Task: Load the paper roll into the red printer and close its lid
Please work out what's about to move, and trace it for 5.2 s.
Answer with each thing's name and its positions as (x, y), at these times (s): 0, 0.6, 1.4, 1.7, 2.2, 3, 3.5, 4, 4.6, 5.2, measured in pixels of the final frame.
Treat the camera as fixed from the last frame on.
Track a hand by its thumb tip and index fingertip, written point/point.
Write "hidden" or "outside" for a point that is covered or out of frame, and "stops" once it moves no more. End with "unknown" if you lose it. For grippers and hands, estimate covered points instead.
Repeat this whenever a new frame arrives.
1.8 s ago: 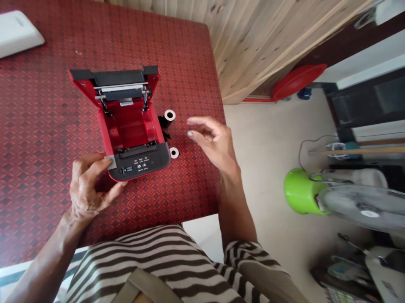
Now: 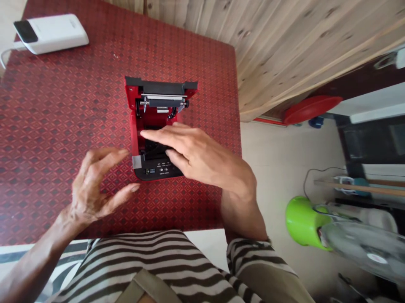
red and black printer with hinged lid: (158, 128) (160, 139) (158, 139) (160, 140) (161, 143) (160, 141) (158, 131) stops
black paper roll with white ends: (155, 133) (155, 133) (155, 133) (155, 133) (155, 133) (155, 133) (155, 133) (152, 133) (212, 114) (192, 126)
left hand: (138, 181)/(125, 147) (154, 148)/(161, 99) (155, 176)/(159, 148) (157, 184)/(155, 148) (143, 175)/(139, 159) (141, 174)/(132, 160) (143, 176)/(137, 159) stops
right hand: (165, 145)/(136, 141) (167, 163)/(154, 164) (169, 168)/(161, 160) (184, 170)/(178, 160) (195, 171)/(186, 163) (198, 161)/(187, 158) (170, 130)/(153, 132) (157, 130)/(143, 132) (194, 123)/(203, 112) (192, 140)/(196, 124)

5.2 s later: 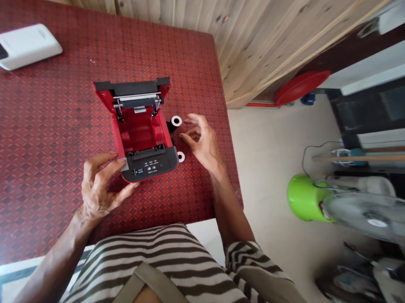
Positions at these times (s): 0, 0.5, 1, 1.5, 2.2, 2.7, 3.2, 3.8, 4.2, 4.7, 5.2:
red and black printer with hinged lid: (140, 133) (140, 133) (142, 130) (145, 131) (146, 131) (141, 132) (145, 138) (143, 140) stops
black paper roll with white ends: (180, 157) (183, 155) (154, 152) (140, 138) (140, 138) (142, 139) (142, 139) hidden hidden hidden hidden
left hand: (135, 177)/(124, 161) (136, 177)/(124, 161) (137, 179)/(125, 161) (136, 180)/(127, 161) (138, 182)/(126, 159) (112, 137)/(89, 95) (135, 157)/(136, 116) (150, 175)/(148, 148) (140, 181)/(123, 161) (126, 181)/(122, 167) (128, 182)/(122, 166)
right hand: (180, 136)/(182, 120) (175, 160)/(177, 152) (158, 162)/(151, 150) (154, 136)/(143, 143) (149, 132)/(142, 138) (138, 154)/(135, 158) (153, 156)/(141, 161) (156, 161)/(149, 156) (174, 166)/(168, 157) (170, 172)/(166, 158) (174, 168)/(170, 157)

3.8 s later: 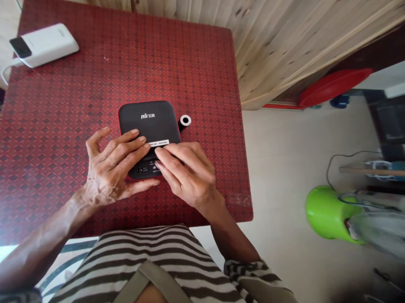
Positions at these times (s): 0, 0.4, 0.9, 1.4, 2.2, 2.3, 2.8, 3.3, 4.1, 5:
red and black printer with hinged lid: (149, 138) (151, 139) (151, 139) (152, 140) (148, 131) (147, 130) (149, 130) (148, 130) (148, 132) (150, 129)
black paper roll with white ends: hidden hidden hidden hidden (149, 136) (148, 136) (152, 134) (211, 154) (185, 162) (185, 162)
black paper roll with white ends: (184, 122) (184, 122) (184, 122) (184, 122) (184, 122) (184, 122) (184, 122) (184, 122) (184, 122) (149, 134)
left hand: (155, 173)/(153, 146) (144, 179)/(129, 157) (131, 178)/(127, 164) (132, 179)/(128, 162) (136, 176)/(128, 158) (136, 176)/(128, 158) (149, 190)/(119, 147) (148, 188)/(116, 143) (145, 183)/(118, 143) (148, 181)/(120, 143)
right hand: (161, 159)/(154, 155) (180, 166)/(174, 156) (175, 172)/(171, 158) (179, 168)/(176, 156) (149, 129)/(142, 135) (149, 126)/(139, 131) (156, 134)/(144, 133) (196, 164)/(197, 151) (197, 146)/(193, 139) (158, 136)/(144, 138)

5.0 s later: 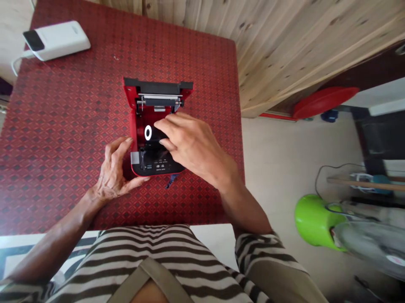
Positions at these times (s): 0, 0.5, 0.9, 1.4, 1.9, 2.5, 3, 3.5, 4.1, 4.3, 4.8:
red and black printer with hinged lid: (157, 128) (158, 128) (156, 127) (158, 136) (157, 137) (157, 139) (157, 138) (156, 136) (155, 129) stops
right hand: (164, 135)/(150, 137) (156, 130)/(149, 136) (155, 148)/(138, 151) (163, 156)/(150, 157) (162, 159)/(153, 157) (195, 158)/(188, 150) (195, 158)/(185, 154) (193, 151)/(182, 146) unknown

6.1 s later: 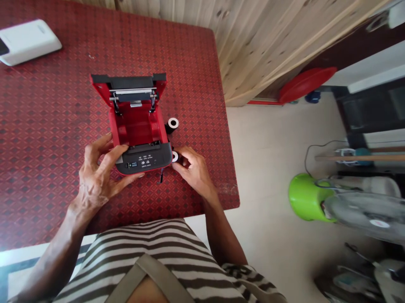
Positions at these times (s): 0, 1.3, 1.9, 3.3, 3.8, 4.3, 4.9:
red and black printer with hinged lid: (137, 126) (141, 138) (136, 135) (140, 145) (142, 146) (142, 147) (140, 136)
black paper roll with white ends: (175, 157) (136, 139) stops
left hand: (138, 169)/(127, 147) (137, 180)/(127, 155) (106, 167)/(99, 106) (142, 183)/(137, 154) (134, 186)/(119, 171) (134, 186)/(118, 171) (134, 187)/(118, 167)
right hand: (169, 163)/(167, 157) (138, 137)/(131, 142) (134, 163)/(135, 164) (146, 169)/(132, 167) (176, 160)/(172, 166) (175, 161)/(171, 166) (150, 140)/(137, 139)

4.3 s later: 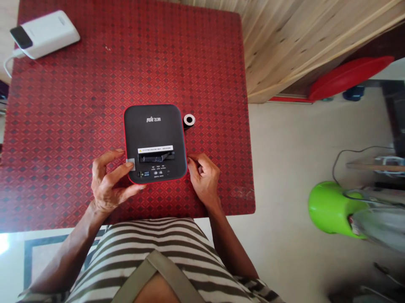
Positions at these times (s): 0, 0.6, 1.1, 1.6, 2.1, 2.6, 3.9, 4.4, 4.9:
red and black printer with hinged lid: (155, 143) (154, 132) (157, 133) (153, 135) (151, 134) (151, 134) (156, 132) (149, 135) (155, 141)
black paper roll with white ends: (152, 138) (152, 138) (150, 138) (203, 145) (189, 149) stops
black paper roll with white ends: (189, 121) (189, 121) (189, 121) (189, 121) (189, 121) (188, 119) (151, 138) (149, 138) hidden
left hand: (145, 183)/(130, 166) (145, 183)/(131, 163) (145, 182)/(133, 164) (145, 180)/(131, 162) (143, 180)/(130, 162) (142, 179)/(130, 161) (146, 180)/(134, 160) (127, 152)/(107, 83) (160, 193)/(151, 144)
right hand: (187, 159)/(183, 164) (165, 137)/(151, 136) (147, 136)/(141, 139) (194, 151)/(199, 142) (180, 156)/(184, 145) (181, 128)/(180, 116) (159, 131)/(146, 135) (159, 159)/(146, 165) (163, 165)/(148, 166)

